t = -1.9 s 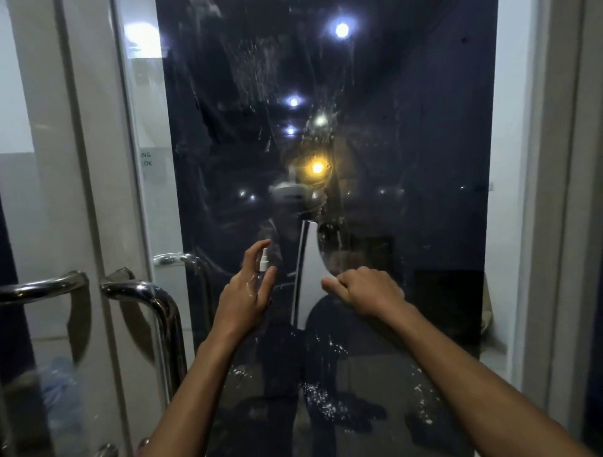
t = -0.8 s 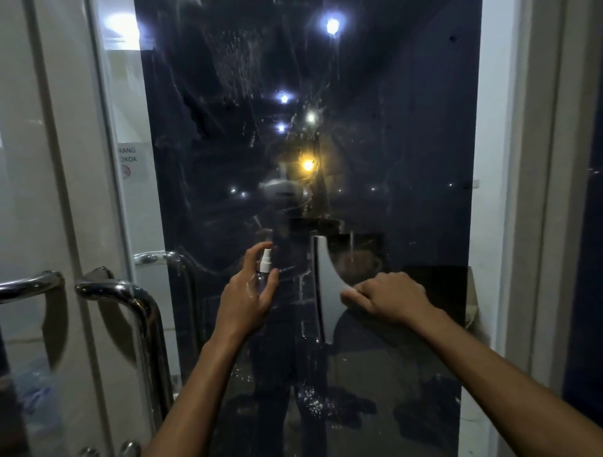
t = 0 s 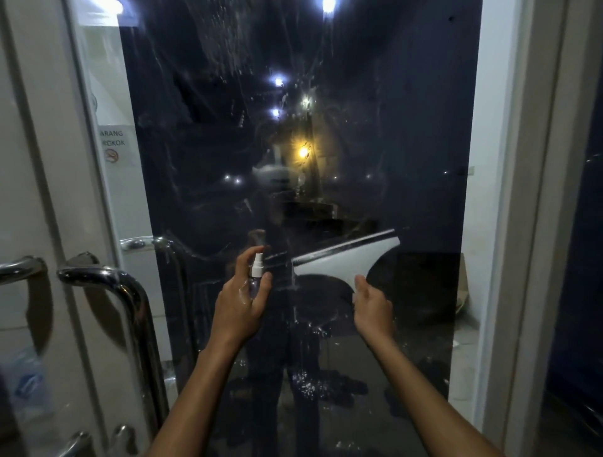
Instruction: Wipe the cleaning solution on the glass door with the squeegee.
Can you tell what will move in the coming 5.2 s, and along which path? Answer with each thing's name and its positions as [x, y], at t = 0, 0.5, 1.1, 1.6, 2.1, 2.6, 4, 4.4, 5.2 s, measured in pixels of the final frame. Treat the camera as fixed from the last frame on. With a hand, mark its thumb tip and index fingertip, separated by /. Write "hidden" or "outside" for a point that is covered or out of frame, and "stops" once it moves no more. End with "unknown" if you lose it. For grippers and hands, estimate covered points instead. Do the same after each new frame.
white squeegee: [352, 263] [303, 283] [394, 251] [330, 107] [310, 72] [313, 76] outside [285, 79] [325, 82]
small clear spray bottle: [254, 280] [258, 288] [268, 251] [210, 115] [175, 26] [157, 26] [97, 18] [121, 37] [163, 64]
left hand: [269, 275]/[263, 248] [272, 281]/[266, 255] [277, 242]/[273, 216] [220, 104]/[218, 80] [181, 10]/outside [162, 18]/outside [99, 4]/outside [128, 29]/outside [171, 55]/[159, 27]
right hand: [360, 275]/[353, 304] [313, 288]/[329, 314] [409, 253]/[418, 281] [339, 115]/[341, 148] [323, 76]/[324, 113] [324, 82]/[328, 116] outside/[247, 27] [292, 88]/[289, 120] [337, 50]/[352, 99]

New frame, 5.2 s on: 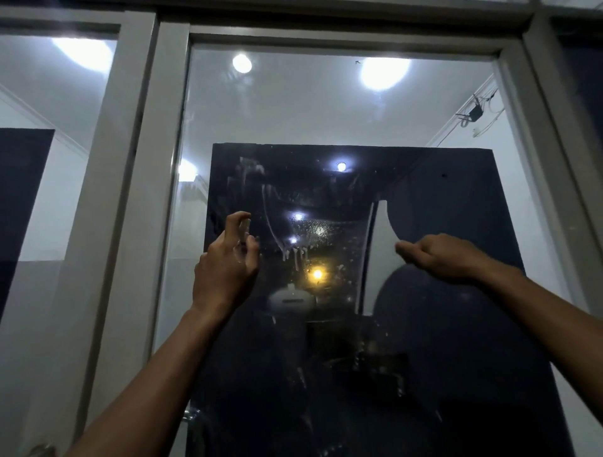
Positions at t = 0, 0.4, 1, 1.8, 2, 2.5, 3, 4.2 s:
white squeegee: [383, 254] [305, 193] [358, 271] [385, 278] [343, 268] [339, 297] [383, 261] [287, 341]
small clear spray bottle: [242, 242] [234, 235] [241, 246] [254, 257] [254, 255] [240, 269] [255, 273] [235, 321]
left hand: [250, 236]/[245, 216] [242, 229]/[237, 210] [249, 240]/[244, 220] [261, 250]/[259, 230] [260, 248]/[258, 228] [246, 263]/[243, 240] [262, 267]/[259, 244] [242, 317]/[240, 284]
right hand: [397, 233]/[409, 267] [315, 194]/[315, 222] [366, 279]/[361, 312] [395, 265]/[405, 292] [358, 257]/[358, 274] [348, 286]/[367, 308] [397, 256]/[416, 298] [296, 333]/[308, 351]

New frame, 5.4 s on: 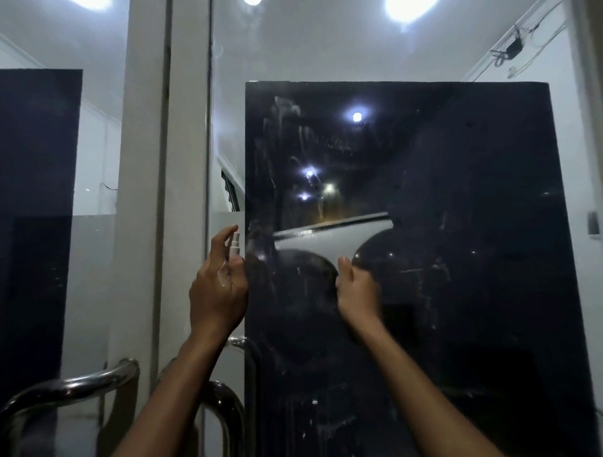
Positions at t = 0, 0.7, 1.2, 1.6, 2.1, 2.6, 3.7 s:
white squeegee: [337, 242] [282, 250] [374, 307] [310, 313] [360, 327] [366, 338] [334, 362]
small clear spray bottle: [232, 258] [219, 268] [226, 278] [245, 288] [250, 299] [256, 299] [247, 297]
left hand: [235, 254]/[235, 227] [222, 263]/[224, 235] [229, 272]/[230, 245] [250, 283]/[249, 254] [254, 294]/[251, 264] [258, 294]/[258, 266] [249, 293]/[247, 262]
right hand: [343, 255]/[335, 286] [295, 241]/[308, 272] [385, 300]/[399, 329] [319, 308]/[347, 324] [373, 316]/[391, 340] [376, 333]/[405, 349] [340, 376]/[343, 425]

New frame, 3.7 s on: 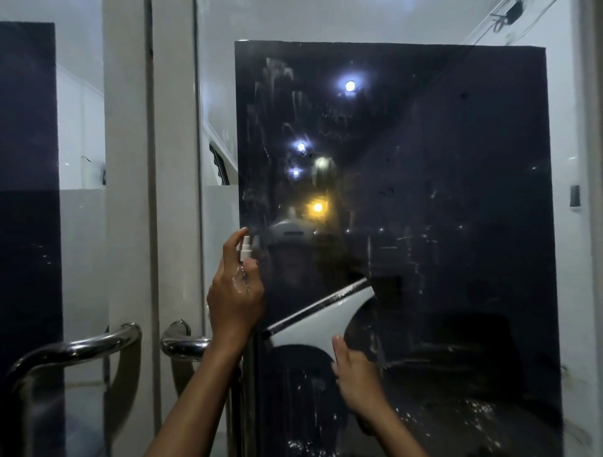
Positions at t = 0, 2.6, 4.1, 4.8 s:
white squeegee: [327, 322] [273, 197] [365, 242] [317, 191]
small clear spray bottle: [244, 262] [234, 188] [250, 226] [231, 222]
left hand: [246, 258]/[242, 229] [237, 180]/[236, 153] [252, 219]/[247, 196] [239, 213]/[232, 189]
right hand: [333, 334]/[335, 376] [279, 180]/[312, 195] [371, 231]/[373, 239] [324, 198]/[316, 227]

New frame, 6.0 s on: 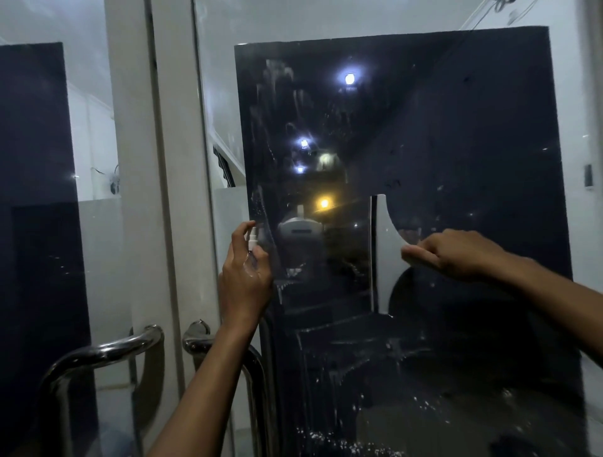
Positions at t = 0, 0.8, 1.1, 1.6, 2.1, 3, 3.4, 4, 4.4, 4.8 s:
white squeegee: [390, 253] [355, 242] [296, 238] [339, 234] [341, 255] [395, 253] [353, 263] [370, 328] [352, 315] [435, 320]
small clear spray bottle: [252, 253] [251, 267] [252, 266] [254, 263] [251, 269] [271, 263] [276, 272] [280, 285] [285, 282] [290, 288]
left hand: [256, 245]/[251, 221] [256, 258]/[251, 235] [258, 258]/[255, 234] [259, 255]/[255, 232] [257, 258]/[251, 235] [275, 253]/[269, 231] [281, 264]/[275, 241] [286, 277]/[281, 254] [293, 274]/[287, 251] [296, 279]/[290, 256]
right hand: [402, 243]/[413, 264] [366, 234]/[371, 241] [307, 232]/[314, 245] [352, 226]/[358, 242] [349, 246]/[359, 247] [411, 249]/[415, 265] [358, 276]/[357, 302] [377, 343]/[386, 377] [362, 314]/[384, 331] [447, 319]/[466, 335]

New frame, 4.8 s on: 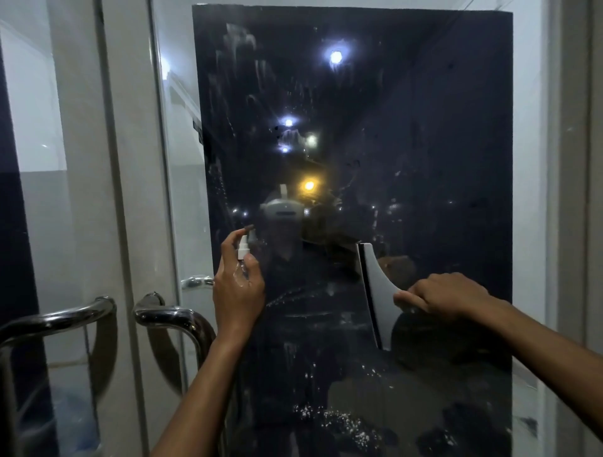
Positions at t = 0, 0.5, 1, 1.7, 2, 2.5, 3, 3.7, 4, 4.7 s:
white squeegee: [383, 296] [344, 286] [427, 266] [420, 319] [418, 269] [403, 305] [418, 266] [431, 347] [414, 318] [347, 168]
small clear spray bottle: [242, 262] [280, 283] [310, 277] [308, 282] [307, 293] [324, 300] [336, 289] [346, 309] [333, 281] [223, 93]
left hand: [248, 253]/[244, 231] [286, 277]/[281, 253] [314, 270]/[313, 249] [314, 275]/[310, 254] [312, 287]/[311, 263] [329, 293]/[325, 271] [342, 282]/[334, 259] [352, 304]/[345, 279] [337, 269]/[331, 245] [226, 82]/[222, 52]
right hand: [393, 294]/[411, 310] [355, 283]/[374, 298] [441, 264]/[457, 289] [430, 331]/[419, 363] [429, 278]/[412, 302] [414, 319]/[407, 344] [425, 279]/[427, 310] [444, 363]/[444, 396] [433, 323]/[448, 351] [364, 162]/[383, 198]

